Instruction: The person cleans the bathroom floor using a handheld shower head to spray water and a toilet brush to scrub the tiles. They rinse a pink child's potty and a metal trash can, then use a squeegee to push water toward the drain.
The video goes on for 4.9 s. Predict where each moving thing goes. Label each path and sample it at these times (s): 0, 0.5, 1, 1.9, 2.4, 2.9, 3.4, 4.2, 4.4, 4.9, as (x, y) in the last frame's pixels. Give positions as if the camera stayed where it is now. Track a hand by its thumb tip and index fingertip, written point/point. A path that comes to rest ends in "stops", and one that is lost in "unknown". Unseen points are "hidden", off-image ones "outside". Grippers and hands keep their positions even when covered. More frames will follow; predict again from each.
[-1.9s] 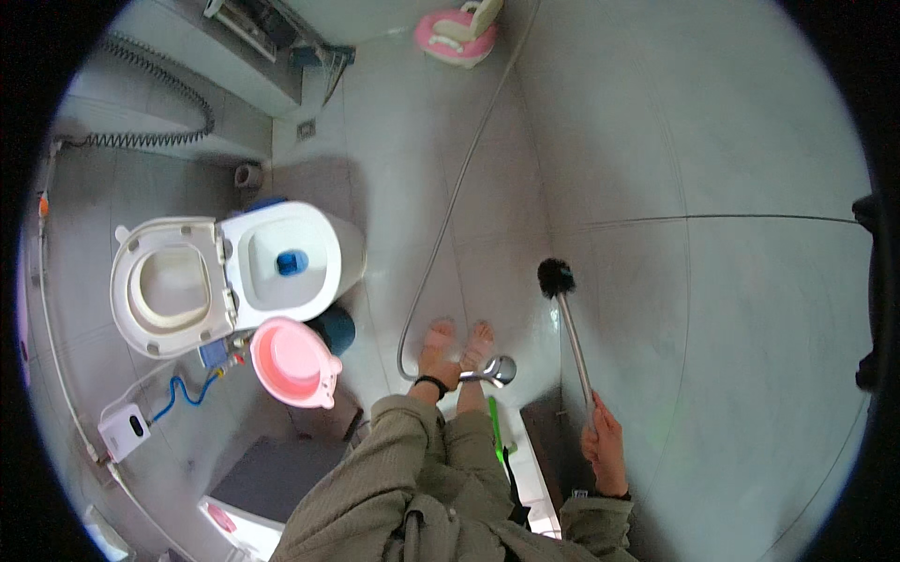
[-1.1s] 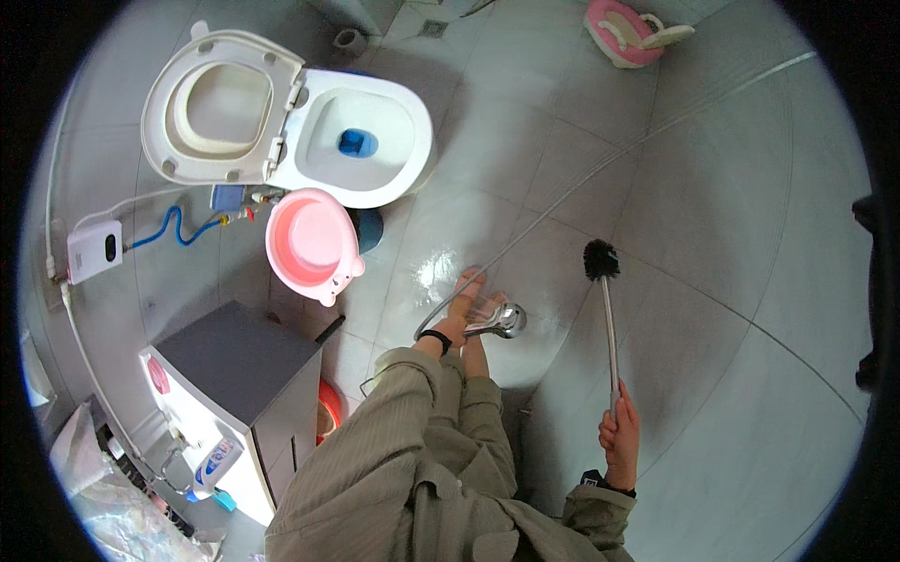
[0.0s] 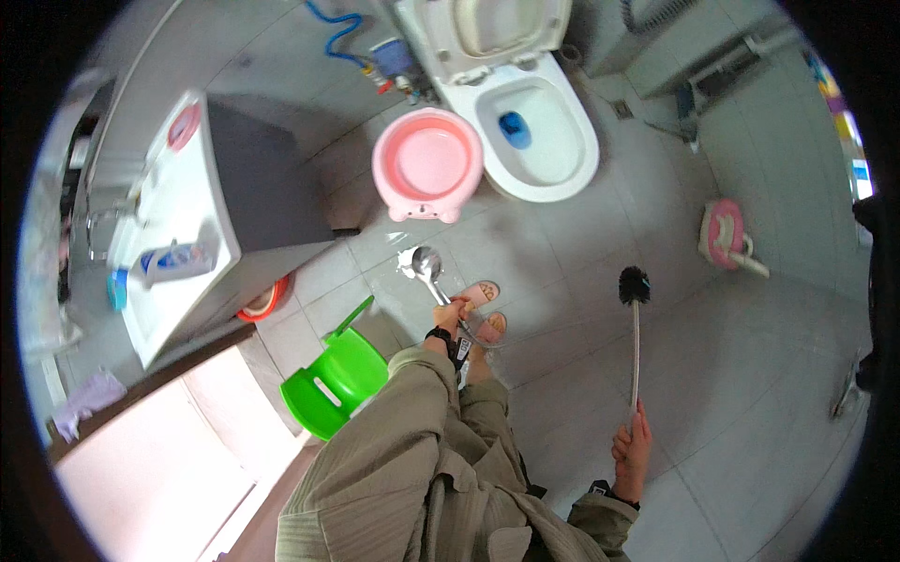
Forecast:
chrome handheld shower head: (429, 273) (370, 348) (348, 300) (300, 200) (294, 196) (297, 211) (331, 250) (348, 271) (389, 273) (510, 277)
black-bristled toilet brush: (636, 340) (598, 296) (625, 311) (620, 423) (621, 405) (610, 410) (600, 411) (606, 410) (614, 405) (661, 353)
left hand: (463, 302)/(466, 301) (399, 325)/(400, 319) (383, 284)/(383, 279) (337, 201)/(339, 196) (330, 194)/(331, 188) (330, 209)/(332, 204) (362, 250)/(365, 247) (387, 272)/(391, 267) (427, 284)/(431, 280) (521, 323)/(524, 324)
right hand: (638, 415)/(636, 401) (627, 375)/(622, 357) (640, 383)/(633, 370) (617, 457)/(610, 465) (621, 444)/(612, 460) (611, 447)/(604, 457) (601, 449)/(594, 460) (609, 448)/(603, 456) (617, 442)/(610, 451) (622, 402)/(616, 406)

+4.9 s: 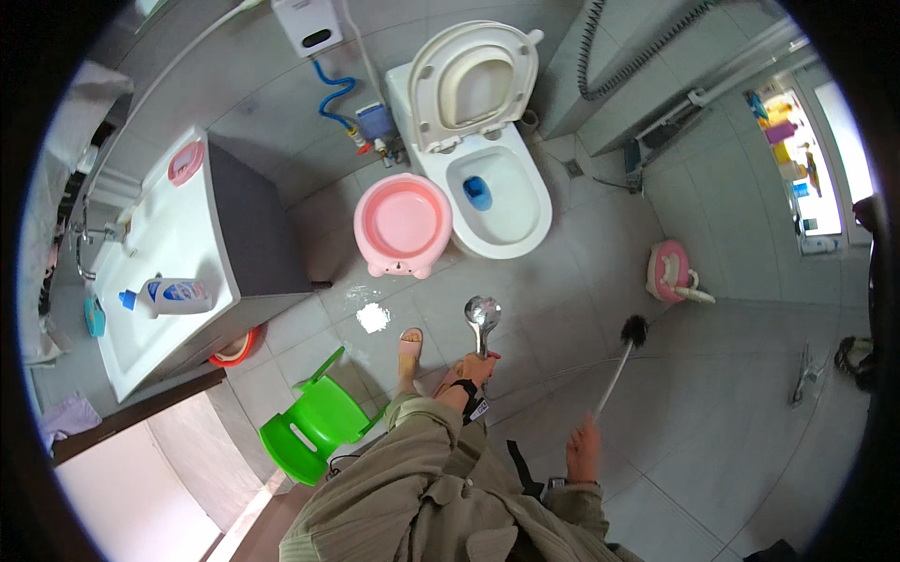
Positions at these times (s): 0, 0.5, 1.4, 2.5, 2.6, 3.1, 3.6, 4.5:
chrome handheld shower head: (482, 320) (565, 333) (570, 299) (562, 282) (562, 279) (551, 264) (498, 258) (360, 261)
black-bristled toilet brush: (617, 372) (605, 320) (610, 291) (603, 275) (610, 272) (598, 260) (546, 258) (404, 221)
pink bear-shaped basin: (402, 223) (402, 223) (405, 227) (319, 352) (284, 380) (145, 392) (124, 326) (144, 302)
left hand: (494, 360)/(497, 360) (549, 371)/(550, 360) (387, 261)/(374, 280) (303, 380)/(308, 388) (277, 408)/(283, 411) (157, 418)/(165, 418) (123, 349)/(134, 350) (376, 320)/(364, 286)
right hand: (588, 417)/(584, 421) (563, 346)/(561, 339) (566, 306)/(567, 306) (555, 290)/(551, 291) (554, 287)/(551, 287) (540, 272)/(539, 275) (489, 274)/(494, 274) (349, 272)/(360, 276)

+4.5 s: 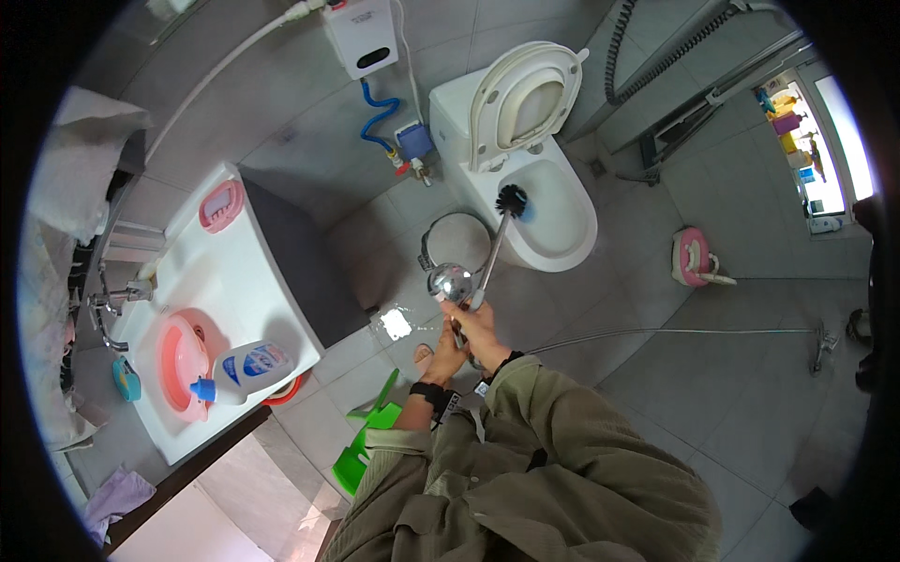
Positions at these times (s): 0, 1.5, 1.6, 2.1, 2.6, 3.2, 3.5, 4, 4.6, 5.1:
chrome handheld shower head: (450, 289) (453, 309) (453, 306) (455, 302) (458, 300) (453, 300) (452, 302) (444, 300) stops
black-bristled toilet brush: (495, 247) (465, 268) (477, 254) (484, 282) (457, 279) (472, 285) (493, 266) (488, 275) (455, 272) (456, 257)
left hand: (472, 343)/(452, 312) (471, 335)/(466, 331) (470, 333)/(466, 329) (471, 329)/(466, 326) (472, 330)/(468, 325) (469, 330)/(465, 323) (469, 332)/(464, 326) stops
right hand: (447, 303)/(456, 305) (492, 309)/(493, 288) (497, 308)/(499, 286) (499, 322)/(499, 302) (489, 320)/(488, 299) (496, 325)/(497, 305) (501, 317)/(507, 294) (494, 318)/(497, 298) (484, 312)/(481, 291) (484, 302)/(482, 283)

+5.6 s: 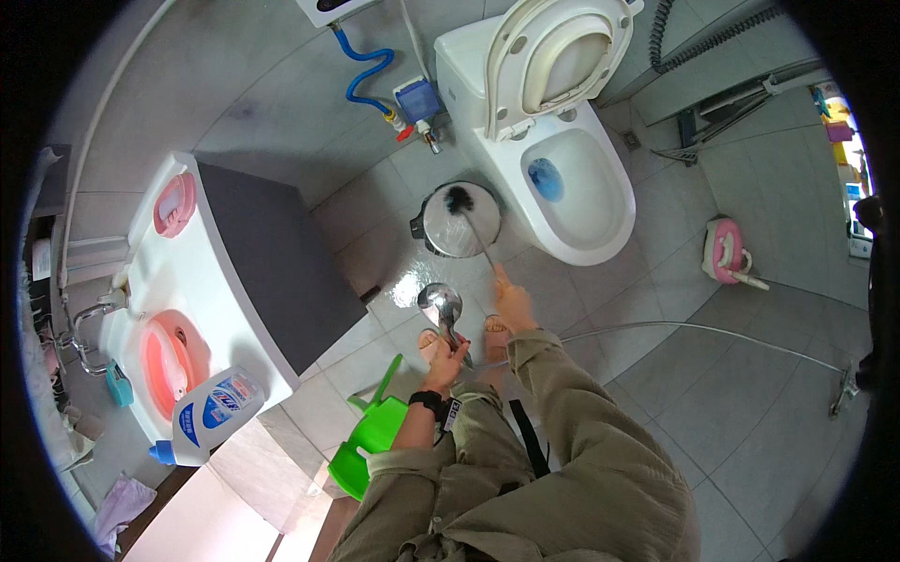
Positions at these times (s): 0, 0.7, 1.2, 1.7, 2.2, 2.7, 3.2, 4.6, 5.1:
chrome handheld shower head: (442, 309) (444, 316) (442, 310) (450, 301) (466, 282) (444, 276) (492, 207) (374, 354) (387, 407)
black-bristled toilet brush: (480, 240) (508, 270) (509, 269) (504, 242) (531, 236) (659, 250) (702, 370) (694, 350) (670, 413)
left hand: (465, 345)/(460, 340) (468, 349)/(464, 346) (467, 345)/(461, 339) (473, 338)/(466, 325) (504, 315)/(498, 312) (490, 304)/(483, 303) (529, 263)/(509, 258) (415, 359)/(411, 358) (421, 401)/(418, 401)
right hand: (497, 302)/(497, 274) (532, 329)/(528, 304) (542, 323)/(538, 296) (528, 299)/(528, 273) (558, 278)/(556, 259) (661, 314)/(665, 297) (695, 385)/(689, 395) (689, 382)/(684, 396) (667, 439)/(664, 450)

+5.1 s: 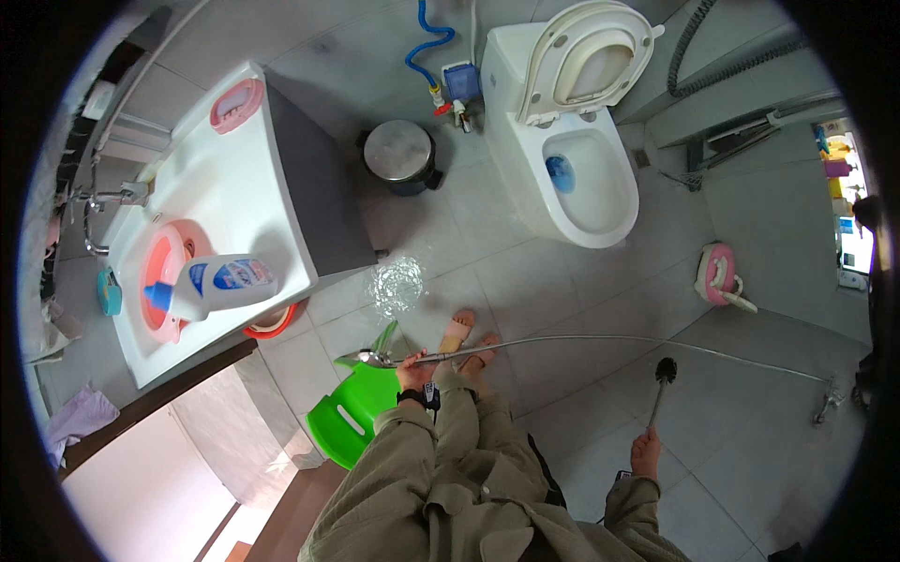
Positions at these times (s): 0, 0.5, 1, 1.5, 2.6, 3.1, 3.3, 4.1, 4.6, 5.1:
chrome handheld shower head: (380, 360) (391, 331) (397, 285) (406, 268) (438, 184) (428, 176) (422, 166) (422, 197) (431, 236) (501, 271)
black-bristled toilet brush: (658, 400) (642, 391) (638, 377) (631, 416) (639, 417) (640, 424) (639, 425) (630, 428) (614, 441) (597, 451)
left hand: (414, 358)/(412, 358) (415, 333)/(416, 333) (423, 292)/(421, 292) (430, 272)/(430, 270) (468, 197)/(465, 196) (458, 188)/(459, 188) (455, 182)/(454, 181) (449, 210)/(450, 212) (455, 252)/(457, 253) (519, 295)/(519, 296)
right hand: (654, 427)/(650, 437) (640, 426)/(638, 435) (638, 418)/(632, 417) (629, 446)/(623, 442) (633, 448)/(626, 444) (631, 454)/(626, 450) (631, 454)/(626, 451) (620, 460)/(614, 456) (605, 471)/(600, 465) (587, 480)/(583, 474)

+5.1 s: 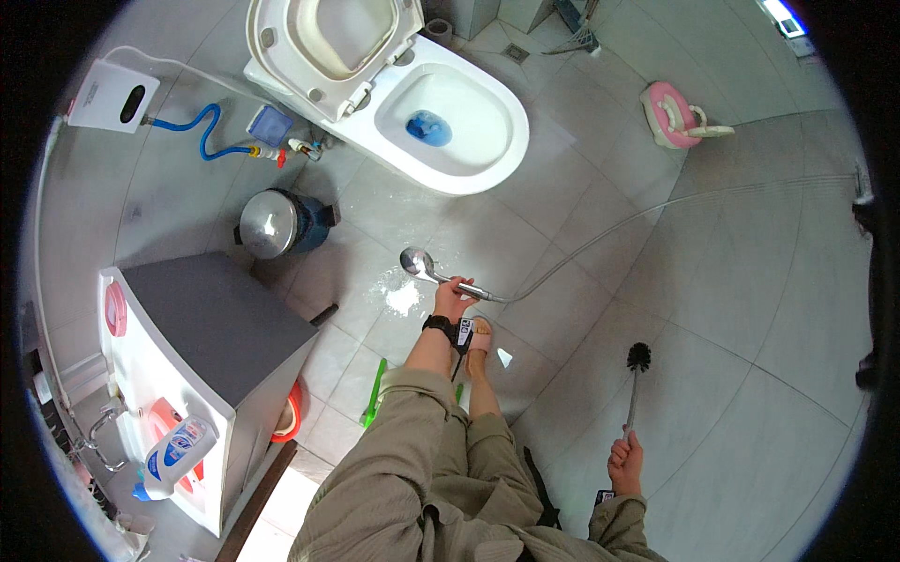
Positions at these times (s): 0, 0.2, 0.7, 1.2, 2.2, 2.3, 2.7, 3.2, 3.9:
chrome handheld shower head: (425, 268) (416, 280) (418, 284) (414, 247) (358, 326) (344, 354) (357, 365) (422, 341) (420, 353)
black-bristled toilet brush: (633, 393) (623, 379) (499, 240) (449, 157) (503, 106) (515, 107) (551, 152) (612, 244) (691, 274)
left hand: (458, 280)/(458, 280) (451, 286)/(451, 286) (454, 315)/(449, 312) (460, 298)/(454, 294) (410, 318)/(408, 317) (392, 339)/(391, 337) (392, 355)/(397, 356) (459, 343)/(466, 344) (460, 347)/(464, 350)
right hand: (635, 431)/(628, 426) (624, 420)/(618, 417) (524, 294)/(517, 287) (457, 176)/(448, 185) (519, 123)/(515, 136) (536, 131)/(535, 142) (597, 197)/(594, 212) (653, 302)/(641, 311) (708, 325)/(696, 333)

